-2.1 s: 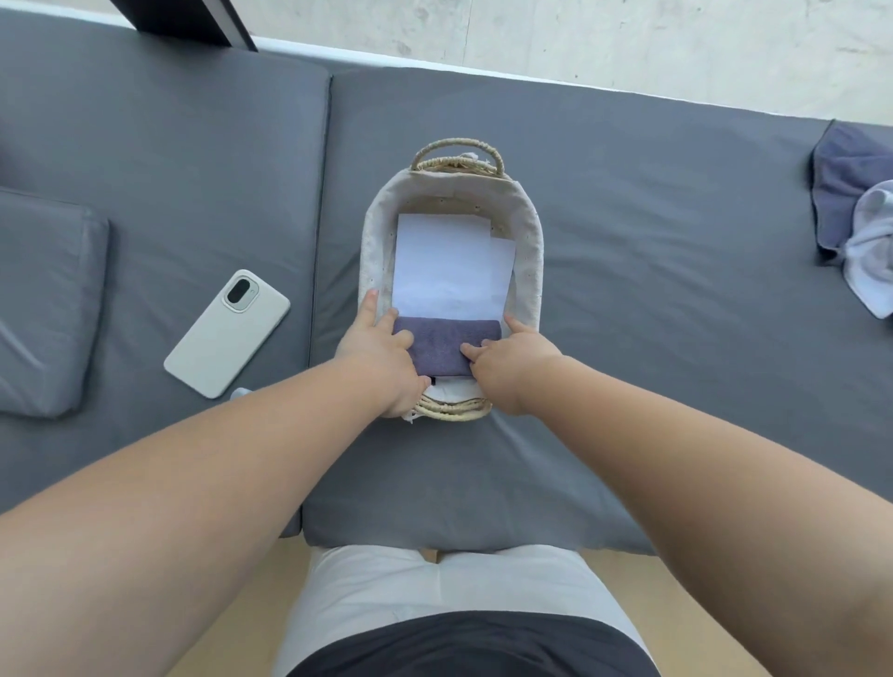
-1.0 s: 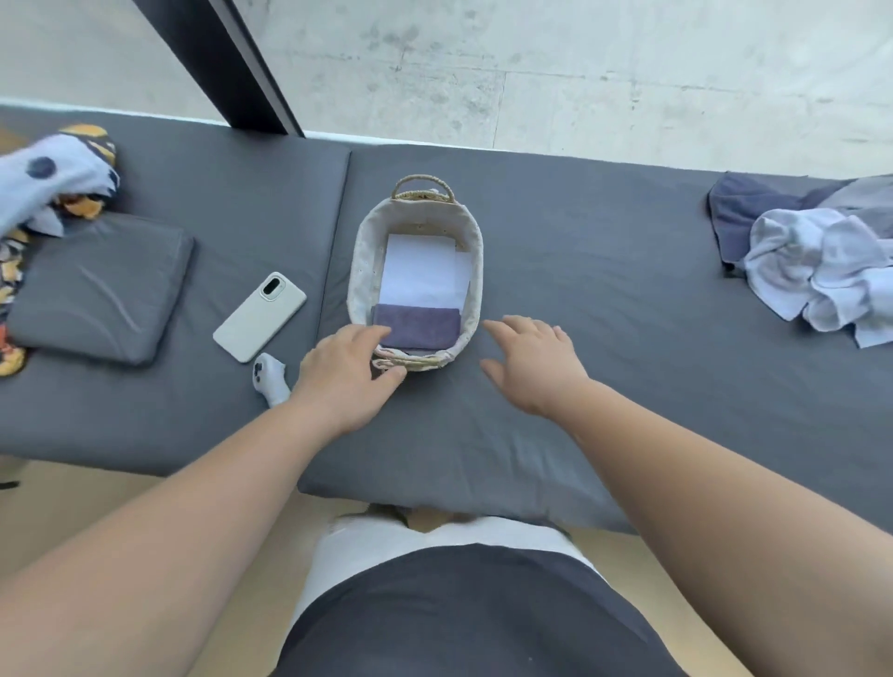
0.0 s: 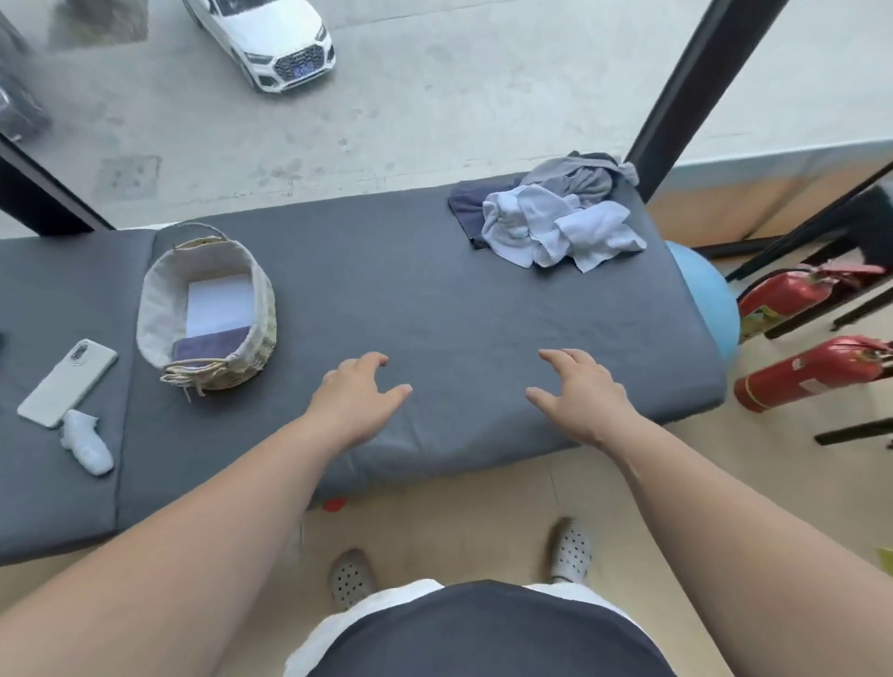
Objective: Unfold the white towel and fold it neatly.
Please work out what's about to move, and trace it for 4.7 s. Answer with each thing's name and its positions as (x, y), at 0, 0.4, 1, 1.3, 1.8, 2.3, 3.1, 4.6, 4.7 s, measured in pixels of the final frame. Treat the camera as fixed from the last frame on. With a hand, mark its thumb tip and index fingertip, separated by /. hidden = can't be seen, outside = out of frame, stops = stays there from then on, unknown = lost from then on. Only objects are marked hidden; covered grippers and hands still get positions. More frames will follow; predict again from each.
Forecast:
white towel: (597, 233) (597, 233) (597, 233) (597, 233) (594, 230) (611, 196) (745, 170) (698, 395) (680, 385)
left hand: (408, 385)/(385, 361) (592, 360)/(560, 345) (603, 261)/(577, 258) (598, 242)/(573, 241) (576, 258)/(555, 246) (622, 211)/(587, 185) (801, 84)/(776, 109) (694, 364)/(682, 365) (664, 347)/(649, 353)
right hand: (530, 386)/(543, 348) (683, 349)/(680, 322) (679, 277)/(674, 263) (632, 256)/(623, 244) (584, 260)/(563, 241) (650, 196)/(646, 189) (772, 186)/(766, 164) (737, 369)/(740, 371) (735, 364)/(736, 367)

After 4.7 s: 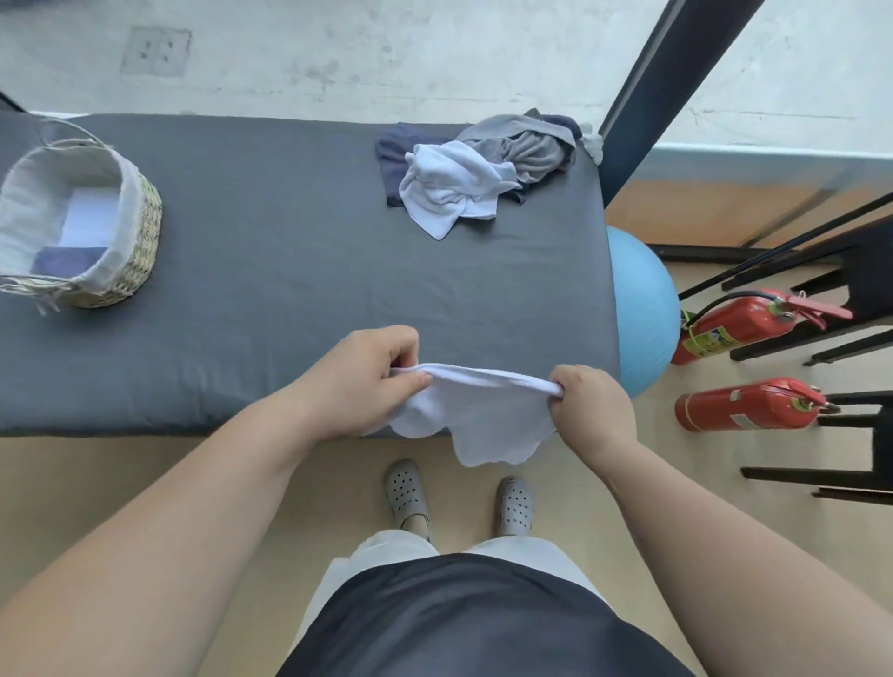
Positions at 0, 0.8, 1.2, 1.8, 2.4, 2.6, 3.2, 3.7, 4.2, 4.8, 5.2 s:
white towel: (481, 412) (462, 404) (461, 362) (455, 331) (458, 330) (460, 330) (458, 330) (458, 330) (458, 330) (448, 322) (434, 321)
left hand: (425, 374)/(393, 379) (334, 331)/(327, 338) (354, 308)/(360, 307) (457, 301)/(443, 272) (502, 315)/(481, 281) (501, 316)/(480, 281) (501, 316)/(479, 283) (489, 318)/(466, 280) (381, 347)/(358, 321) (340, 365)/(315, 370) (327, 362)/(317, 360)
right hand: (567, 399)/(565, 402) (568, 359)/(574, 351) (539, 310)/(535, 312) (547, 289)/(557, 267) (565, 280)/(568, 280) (579, 277)/(585, 273) (532, 353)/(542, 318) (509, 327)/(526, 294) (514, 318)/(534, 292) (335, 314)/(337, 286) (316, 304)/(317, 281)

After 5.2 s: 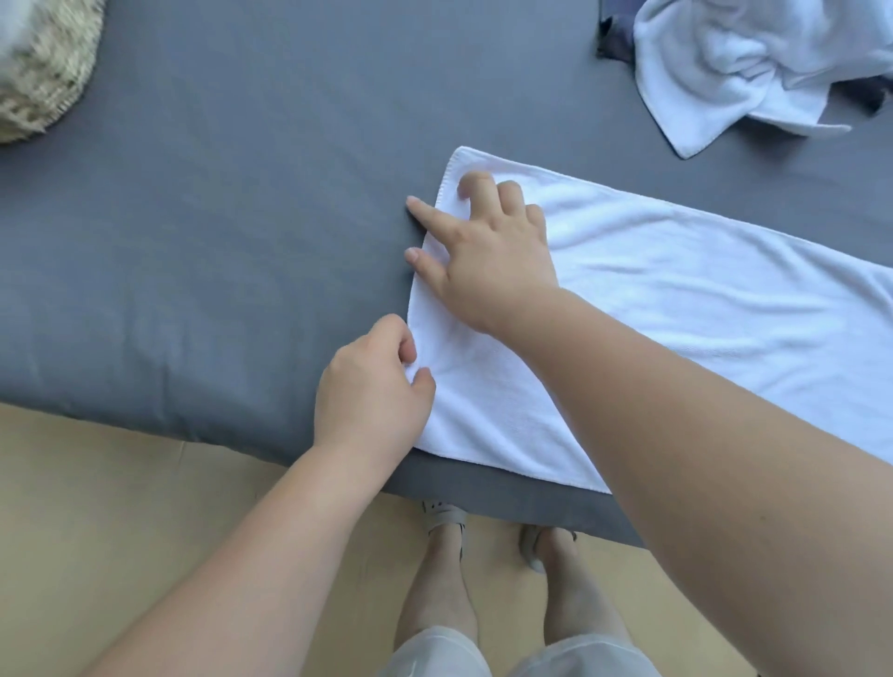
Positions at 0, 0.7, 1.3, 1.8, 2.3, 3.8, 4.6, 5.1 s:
white towel: (670, 349) (678, 352) (743, 367) (818, 376) (864, 398) (819, 398) stops
left hand: (417, 367)/(402, 365) (416, 400)/(411, 400) (559, 421)/(574, 391) (881, 491)/(889, 458) outside (880, 390)/(859, 296) (846, 304)/(809, 213) (810, 237)/(790, 211)
right hand: (415, 243)/(421, 190) (420, 213)/(434, 175) (546, 188)/(536, 173) outside outside outside outside outside

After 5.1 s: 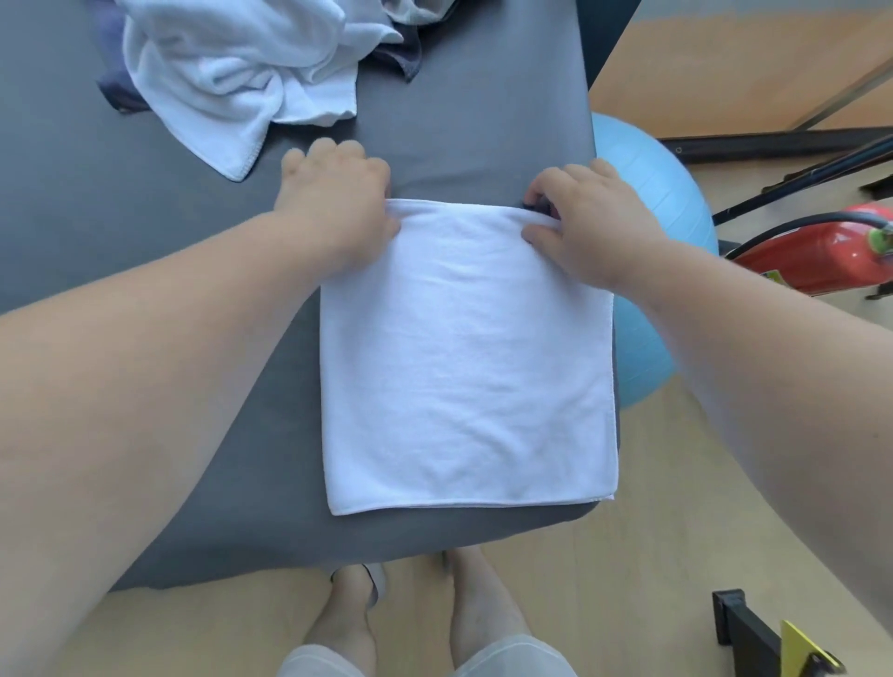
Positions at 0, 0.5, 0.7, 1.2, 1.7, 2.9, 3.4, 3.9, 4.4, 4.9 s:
white towel: (469, 356) (464, 290) (465, 317) (467, 356) (465, 359) (463, 367) (463, 367) (463, 371) (418, 379) (259, 397)
left hand: (392, 212)/(374, 191) (325, 140)/(336, 139) (325, 224)/(336, 214) (324, 420)/(339, 418) (321, 428)/(336, 433) (419, 376)/(352, 299) (423, 379)/(354, 296) (340, 346)/(312, 334) (287, 352)/(279, 352) (104, 365)/(82, 350)
right hand: (530, 228)/(537, 211) (551, 160)/(550, 146) (574, 229)/(566, 225) (596, 392)/(592, 392) (604, 431)/(583, 426) (443, 360)/(482, 288) (493, 357)/(548, 284) (419, 371)/(468, 294) (371, 380)/(423, 301) (238, 383)/(302, 308)

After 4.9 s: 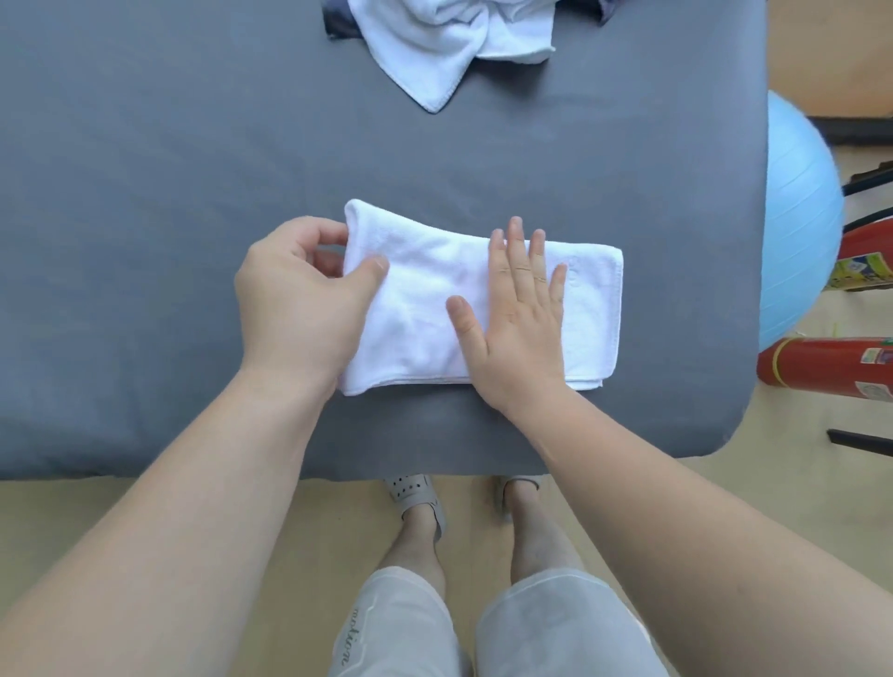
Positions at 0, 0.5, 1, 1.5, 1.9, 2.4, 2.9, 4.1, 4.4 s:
white towel: (477, 307) (557, 308) (554, 310) (544, 310) (521, 337) (518, 353) (515, 337) (508, 313) (508, 313)
left hand: (379, 259)/(366, 243) (616, 289)/(617, 274) (593, 335)/(558, 249) (594, 345)/(542, 247) (547, 339)/(489, 277) (516, 356)/(483, 274) (495, 313)/(486, 280) (486, 369)/(476, 299) (528, 262)/(499, 200)
right hand: (456, 294)/(500, 234) (646, 330)/(645, 283) (614, 314)/(601, 312) (591, 307)/(568, 255) (586, 380)/(582, 333) (546, 353)/(551, 257) (557, 335)/(563, 290) (504, 291)/(508, 230) (515, 292)/(518, 230)

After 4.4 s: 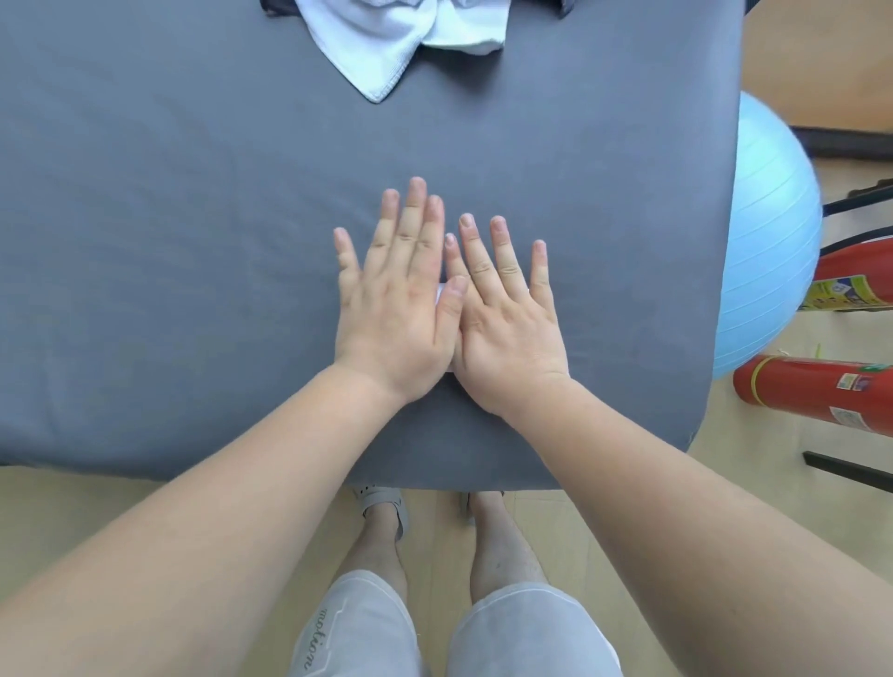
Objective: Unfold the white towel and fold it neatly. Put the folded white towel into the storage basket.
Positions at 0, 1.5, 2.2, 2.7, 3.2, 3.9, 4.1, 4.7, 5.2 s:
white towel: (446, 321) (458, 438) hidden hidden hidden outside outside outside outside
left hand: (453, 272)/(429, 202) (441, 479)/(428, 410) unknown
right hand: (446, 302)/(456, 235) (496, 460)/(516, 400) unknown

